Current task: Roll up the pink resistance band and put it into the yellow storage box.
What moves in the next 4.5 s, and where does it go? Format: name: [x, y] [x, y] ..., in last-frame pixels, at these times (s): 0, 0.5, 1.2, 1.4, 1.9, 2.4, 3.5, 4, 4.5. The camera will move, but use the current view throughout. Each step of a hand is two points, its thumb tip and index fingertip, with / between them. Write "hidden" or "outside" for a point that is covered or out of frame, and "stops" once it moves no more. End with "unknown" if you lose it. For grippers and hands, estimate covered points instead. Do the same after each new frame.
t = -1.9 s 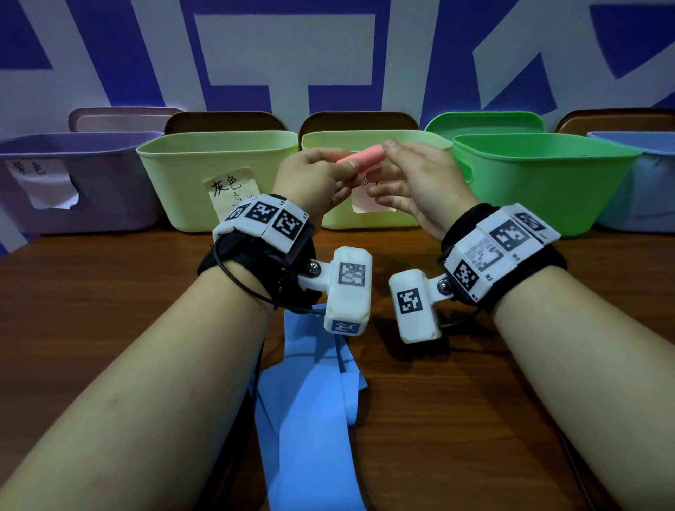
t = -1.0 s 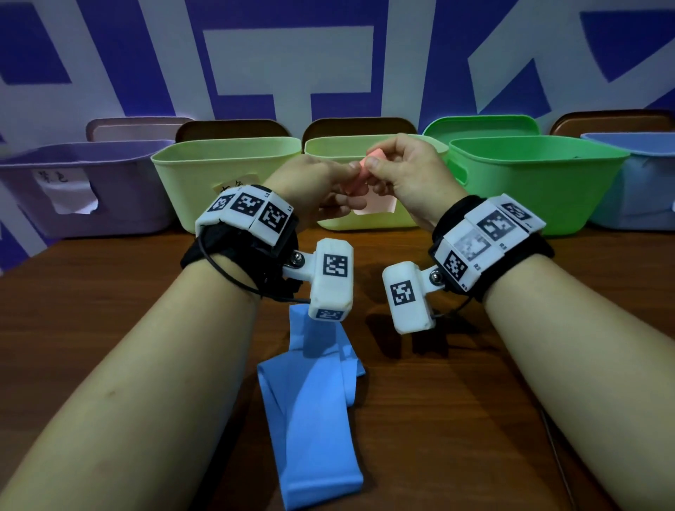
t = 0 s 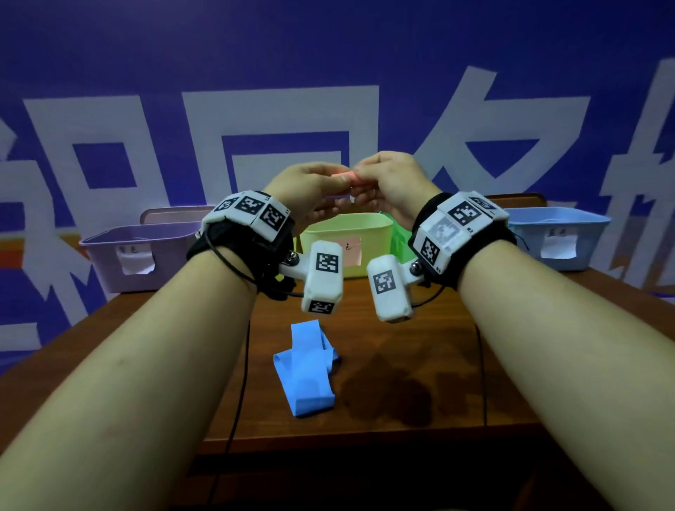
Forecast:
pink resistance band: [347, 178] [330, 199] [326, 194] [330, 207] [335, 227] [342, 249] [343, 266] stops
left hand: [348, 179]/[356, 177] [325, 194]/[330, 192] [322, 182]/[324, 175] [322, 191]/[320, 188] [318, 202]/[319, 199] [321, 205]/[320, 205] [319, 204]/[319, 203] [315, 204]/[316, 205] [313, 201]/[314, 201]
right hand: [353, 173]/[355, 174] [330, 192]/[331, 193] [324, 186]/[323, 186] [328, 201]/[329, 202] [332, 218]/[331, 213] [343, 241]/[340, 234] [340, 259]/[338, 255] [337, 251]/[337, 247] [336, 239]/[342, 244]

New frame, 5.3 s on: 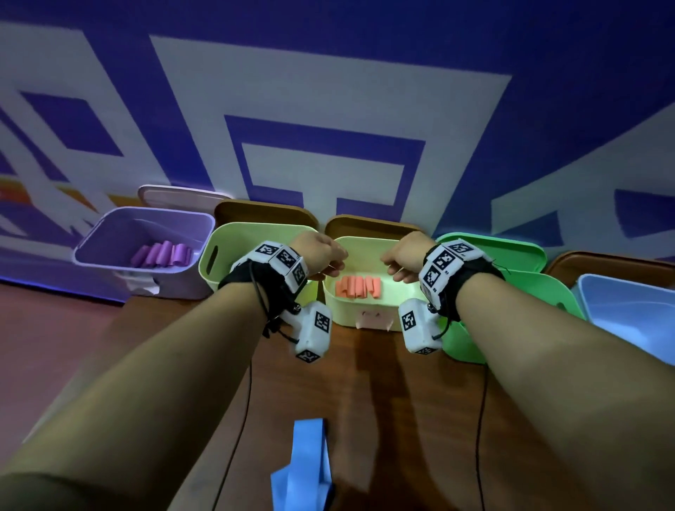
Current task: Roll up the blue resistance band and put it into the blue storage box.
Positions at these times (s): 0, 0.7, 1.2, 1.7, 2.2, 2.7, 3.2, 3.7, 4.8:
blue resistance band: [305, 472] [305, 472] [312, 455] [292, 494] outside outside outside [357, 450] [361, 406]
left hand: [345, 251]/[345, 257] [324, 367]/[321, 373] [307, 452]/[300, 460] [277, 473]/[269, 490] outside/[314, 481] outside outside [363, 404]/[362, 414] [367, 365]/[368, 364]
right hand: [380, 260]/[388, 266] [335, 354]/[341, 367] [323, 441]/[332, 442] [306, 482]/[305, 482] [361, 491]/[346, 467] outside [360, 510]/[355, 491] [367, 399]/[364, 410] [371, 361]/[367, 363]

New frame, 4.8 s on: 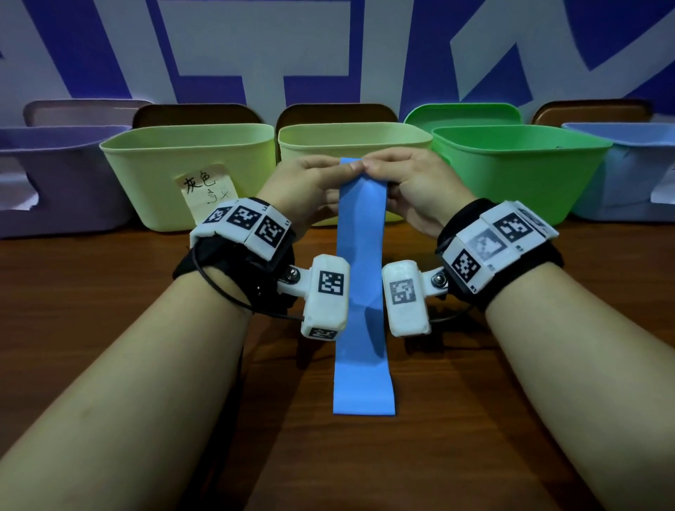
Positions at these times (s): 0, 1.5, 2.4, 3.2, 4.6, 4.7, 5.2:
blue resistance band: [363, 282] [356, 245] [352, 221] [347, 198] [339, 211] [338, 208] [349, 214]
left hand: [358, 169]/[360, 169] [353, 158]/[355, 170] [349, 177]/[350, 160] [338, 155]/[344, 166] [338, 154]/[345, 172] [338, 155]/[347, 172] [340, 154]/[350, 168]
right hand: [362, 166]/[357, 166] [360, 172]/[360, 163] [362, 150]/[354, 162] [373, 151]/[352, 155] [352, 166]/[346, 161] [349, 168]/[345, 162] [357, 162]/[349, 162]

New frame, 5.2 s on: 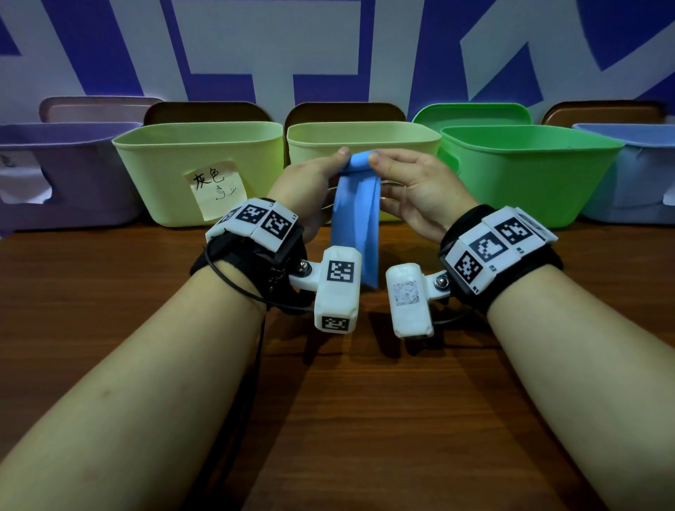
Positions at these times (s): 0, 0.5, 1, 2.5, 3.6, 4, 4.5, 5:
blue resistance band: [358, 211] [359, 214] [357, 214] [365, 205] [373, 193] [368, 186] stops
left hand: [349, 151]/[358, 165] [357, 152]/[357, 161] [346, 140]/[351, 162] [358, 166]/[359, 167] [361, 178]/[370, 171] [356, 180]/[358, 164] [360, 161]/[355, 177] [357, 170]/[355, 181]
right hand: [366, 159]/[358, 159] [369, 160]/[363, 162] [357, 184]/[350, 160] [373, 172]/[372, 161] [371, 176]/[372, 166] [372, 154]/[364, 164] [370, 179]/[368, 167] [367, 184]/[365, 169]

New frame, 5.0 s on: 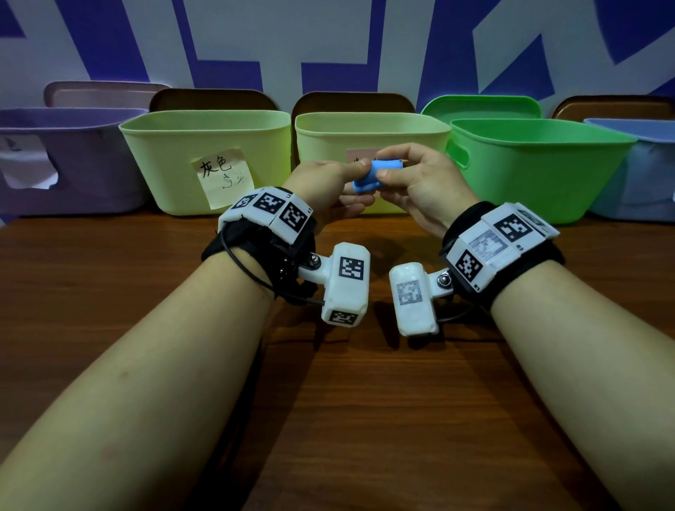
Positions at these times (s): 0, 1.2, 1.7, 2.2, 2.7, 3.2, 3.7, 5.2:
blue resistance band: [378, 174] [372, 158] [371, 161] [370, 171] [371, 173] [387, 95] hidden outside
left hand: [367, 160]/[364, 172] [359, 152]/[360, 160] [359, 153]/[360, 164] [359, 168]/[358, 170] [361, 186]/[361, 165] [373, 85]/[367, 78] unknown
right hand: [377, 174]/[376, 159] [389, 160]/[392, 154] [389, 167]/[396, 155] [390, 181]/[385, 156] [377, 172]/[372, 167] [389, 88]/[378, 81] unknown

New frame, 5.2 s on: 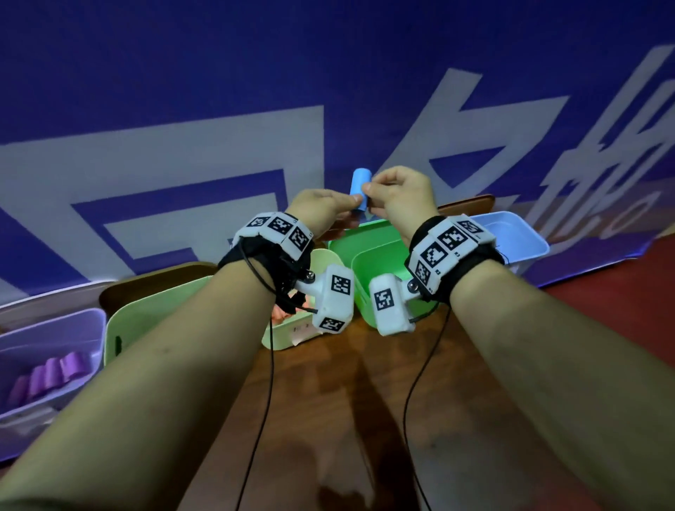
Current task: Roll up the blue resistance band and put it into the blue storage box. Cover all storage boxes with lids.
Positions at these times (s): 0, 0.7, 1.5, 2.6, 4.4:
blue resistance band: [361, 188] [460, 193] [465, 247] [459, 256] hidden
left hand: [362, 197]/[361, 205] [461, 203]/[455, 201] [447, 212]/[447, 214] [432, 214]/[433, 214] [30, 295]/[29, 303]
right hand: [364, 190]/[371, 186] [464, 192]/[458, 193] [458, 237]/[460, 245] [452, 248]/[457, 252] [111, 280]/[119, 280]

